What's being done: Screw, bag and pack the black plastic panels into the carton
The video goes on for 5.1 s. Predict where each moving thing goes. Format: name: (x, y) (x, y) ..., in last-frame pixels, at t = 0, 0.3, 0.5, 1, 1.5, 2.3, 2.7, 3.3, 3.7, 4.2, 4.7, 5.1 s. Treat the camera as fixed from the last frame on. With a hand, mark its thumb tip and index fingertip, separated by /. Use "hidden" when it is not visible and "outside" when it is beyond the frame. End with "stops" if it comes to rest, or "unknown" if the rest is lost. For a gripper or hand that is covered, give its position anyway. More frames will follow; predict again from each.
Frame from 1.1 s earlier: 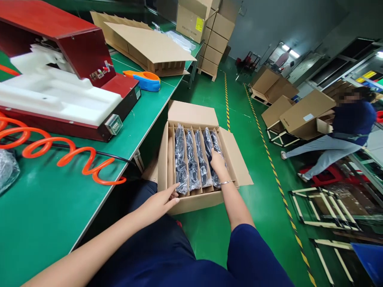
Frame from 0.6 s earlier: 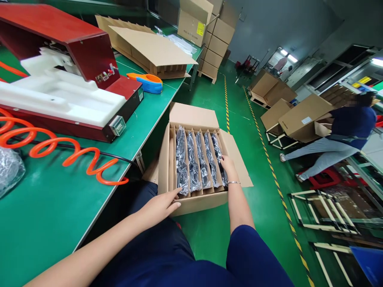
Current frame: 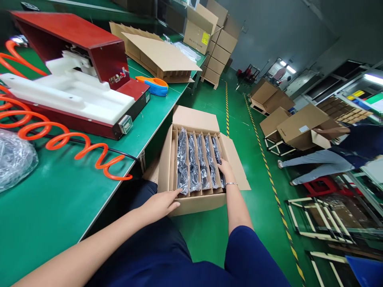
black plastic panel in clear bag: (219, 161) (223, 160) (224, 158) (179, 176) (178, 174) (180, 175) (179, 176) (178, 175) (176, 174) (174, 173) (173, 173) (183, 177)
left hand: (177, 203)/(182, 192) (177, 203)/(182, 192) (177, 200)/(182, 188) (168, 173)/(171, 161) (168, 175)/(172, 161) (169, 178)/(171, 162) (168, 177)/(170, 162) (167, 175)/(171, 161) (166, 173)/(169, 161) (164, 172)/(167, 162) (163, 171)/(167, 162) (169, 175)/(171, 165)
right hand: (215, 162)/(218, 161) (227, 158)/(228, 152) (230, 160)/(232, 152) (190, 184)/(193, 172) (190, 185)/(193, 174) (190, 186)/(193, 175) (190, 186)/(192, 175) (190, 188)/(192, 176) (189, 188)/(191, 174) (192, 186)/(189, 172) (191, 187)/(189, 172) (195, 183)/(196, 169)

